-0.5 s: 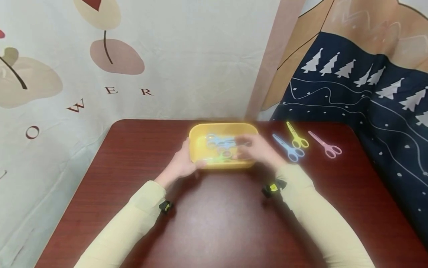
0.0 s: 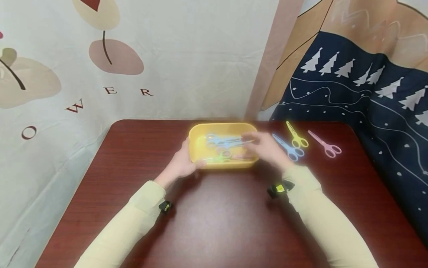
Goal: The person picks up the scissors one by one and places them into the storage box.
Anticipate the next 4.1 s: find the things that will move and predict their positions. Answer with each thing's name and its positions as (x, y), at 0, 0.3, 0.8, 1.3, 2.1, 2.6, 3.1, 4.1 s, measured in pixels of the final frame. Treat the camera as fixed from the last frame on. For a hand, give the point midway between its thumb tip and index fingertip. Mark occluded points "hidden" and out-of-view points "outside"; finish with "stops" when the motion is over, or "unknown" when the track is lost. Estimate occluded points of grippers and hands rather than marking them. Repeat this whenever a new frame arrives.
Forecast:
right hand: (236, 142) (241, 139) (247, 135) (252, 136) (262, 140) (268, 144) (277, 146) (290, 147)

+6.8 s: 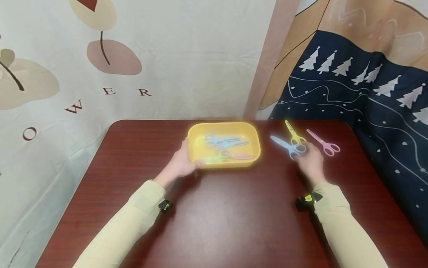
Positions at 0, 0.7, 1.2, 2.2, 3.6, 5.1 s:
light blue scissors: (289, 147) (289, 146) (287, 143) (279, 135) (260, 130) (239, 131)
right hand: (293, 148) (290, 146) (289, 142) (283, 133) (263, 127) (243, 129)

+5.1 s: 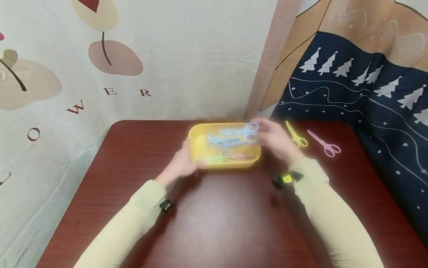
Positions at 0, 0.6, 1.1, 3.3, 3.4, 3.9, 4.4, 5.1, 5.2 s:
light blue scissors: (240, 132) (232, 138) (225, 142) (213, 155) stops
right hand: (244, 130) (238, 132) (230, 137) (228, 143) (227, 144) (235, 141) (249, 134) (267, 133) (268, 134)

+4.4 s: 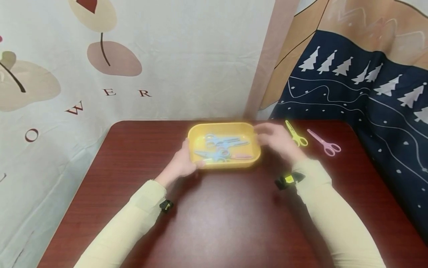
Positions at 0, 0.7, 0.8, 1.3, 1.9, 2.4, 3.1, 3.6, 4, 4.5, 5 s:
right hand: (248, 133) (266, 133) (268, 133) (276, 135) (287, 136) (293, 136) stops

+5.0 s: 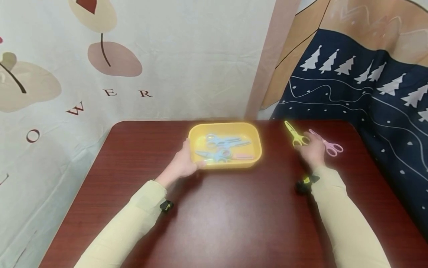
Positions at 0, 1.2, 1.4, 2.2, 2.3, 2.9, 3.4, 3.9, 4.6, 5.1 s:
yellow scissors: (296, 135) (296, 135) (296, 135) (294, 134) (294, 134) (287, 127) (280, 125) (271, 124) (255, 122) (246, 123)
right hand: (295, 139) (298, 135) (299, 135) (296, 134) (295, 134) (290, 129) (283, 127) (275, 125) (260, 124) (251, 125)

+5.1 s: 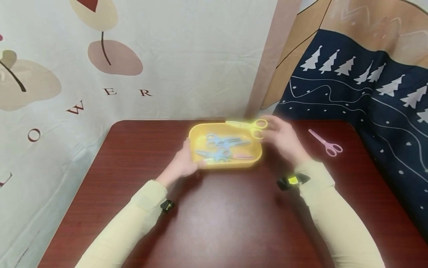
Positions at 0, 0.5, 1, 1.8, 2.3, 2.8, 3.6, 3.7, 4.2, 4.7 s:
yellow scissors: (248, 127) (241, 127) (235, 130) (226, 130) (221, 137) (218, 142) (214, 146) stops
right hand: (252, 126) (245, 126) (238, 127) (228, 128) (222, 135) (220, 138) (222, 140) (224, 139) (227, 139) (233, 138)

